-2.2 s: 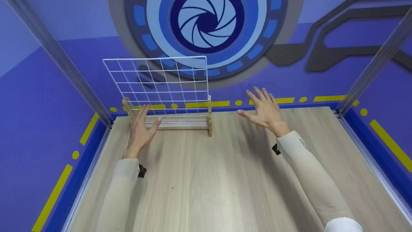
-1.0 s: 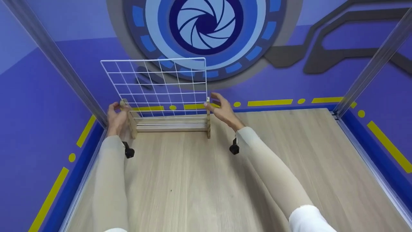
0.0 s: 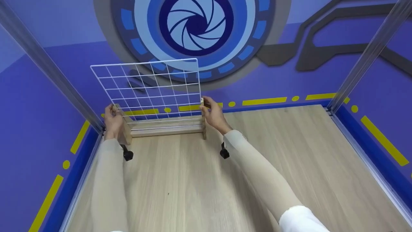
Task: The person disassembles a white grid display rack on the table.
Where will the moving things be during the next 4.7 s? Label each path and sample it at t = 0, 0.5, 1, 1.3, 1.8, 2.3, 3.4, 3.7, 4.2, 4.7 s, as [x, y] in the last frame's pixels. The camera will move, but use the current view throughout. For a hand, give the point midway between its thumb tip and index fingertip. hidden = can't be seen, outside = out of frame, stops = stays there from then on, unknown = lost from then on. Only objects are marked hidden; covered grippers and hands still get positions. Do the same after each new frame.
white wire grid panel: [156, 100] [156, 103] [162, 103] [163, 103] [165, 105] [171, 106] [183, 107] [189, 106] [201, 105] [210, 105]
wooden rack stand: [166, 131] [167, 134] [171, 134] [173, 135] [175, 135] [178, 136] [188, 137] [193, 136] [203, 136] [210, 136]
left hand: [118, 109] [116, 113] [121, 113] [123, 114] [125, 117] [129, 116] [142, 113] [148, 111] [159, 108] [169, 105]
right hand: [203, 104] [204, 105] [209, 107] [211, 107] [213, 108] [218, 110] [232, 112] [236, 113] [248, 116] [258, 120]

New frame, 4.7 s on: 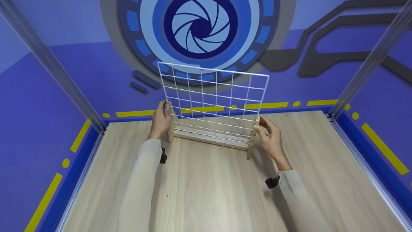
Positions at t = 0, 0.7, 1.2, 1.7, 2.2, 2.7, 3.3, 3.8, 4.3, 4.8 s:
white wire grid panel: [211, 108] [226, 110] [233, 110] [241, 112] [241, 112] [248, 113] [258, 115] [265, 116] stops
wooden rack stand: [211, 139] [223, 141] [228, 142] [233, 143] [233, 143] [238, 145] [245, 146] [250, 147] stops
left hand: [170, 107] [185, 105] [193, 103] [199, 103] [200, 103] [207, 102] [218, 100] [225, 99] [223, 99] [225, 103]
right hand: [259, 124] [273, 132] [280, 136] [286, 140] [286, 140] [293, 144] [301, 152] [304, 157] stops

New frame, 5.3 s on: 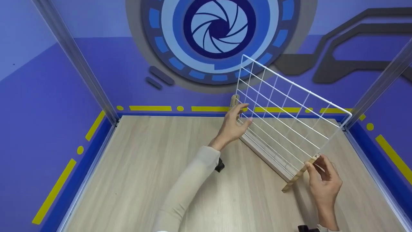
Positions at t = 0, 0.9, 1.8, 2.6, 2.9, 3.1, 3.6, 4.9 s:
white wire grid panel: [278, 119] [277, 119] [277, 119] [278, 119] [278, 119] [278, 118] [280, 118] [282, 110]
left hand: [253, 114] [275, 124] [284, 127] [287, 128] [286, 128] [286, 128] [287, 127] [289, 120]

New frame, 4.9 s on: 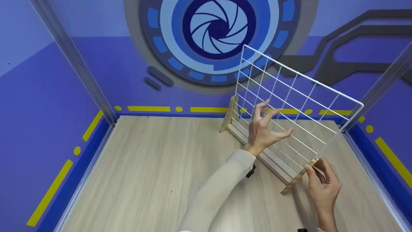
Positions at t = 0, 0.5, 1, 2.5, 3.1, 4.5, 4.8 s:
white wire grid panel: [282, 111] [283, 108] [286, 104] [291, 98] [297, 90] [305, 84] [304, 85]
left hand: [289, 122] [290, 119] [292, 116] [296, 109] [301, 102] [309, 99] [307, 99]

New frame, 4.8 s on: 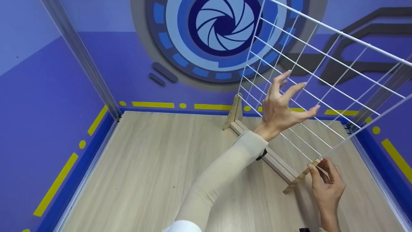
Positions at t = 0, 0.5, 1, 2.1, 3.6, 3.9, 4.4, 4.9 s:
white wire grid panel: [310, 84] [301, 86] [287, 86] [244, 91] [207, 97] [199, 99] [185, 103] [178, 110]
left hand: [313, 98] [304, 98] [292, 98] [255, 100] [222, 102] [214, 103] [201, 104] [194, 107]

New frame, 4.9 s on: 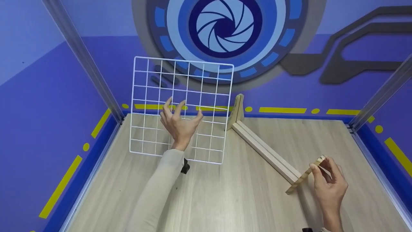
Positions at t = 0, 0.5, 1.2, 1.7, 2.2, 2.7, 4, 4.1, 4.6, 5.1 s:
white wire grid panel: [180, 111] [177, 116] [177, 120] [175, 124] [173, 128] [173, 131] [174, 134] stops
left hand: [195, 108] [194, 112] [193, 115] [190, 119] [187, 124] [188, 127] [188, 131] stops

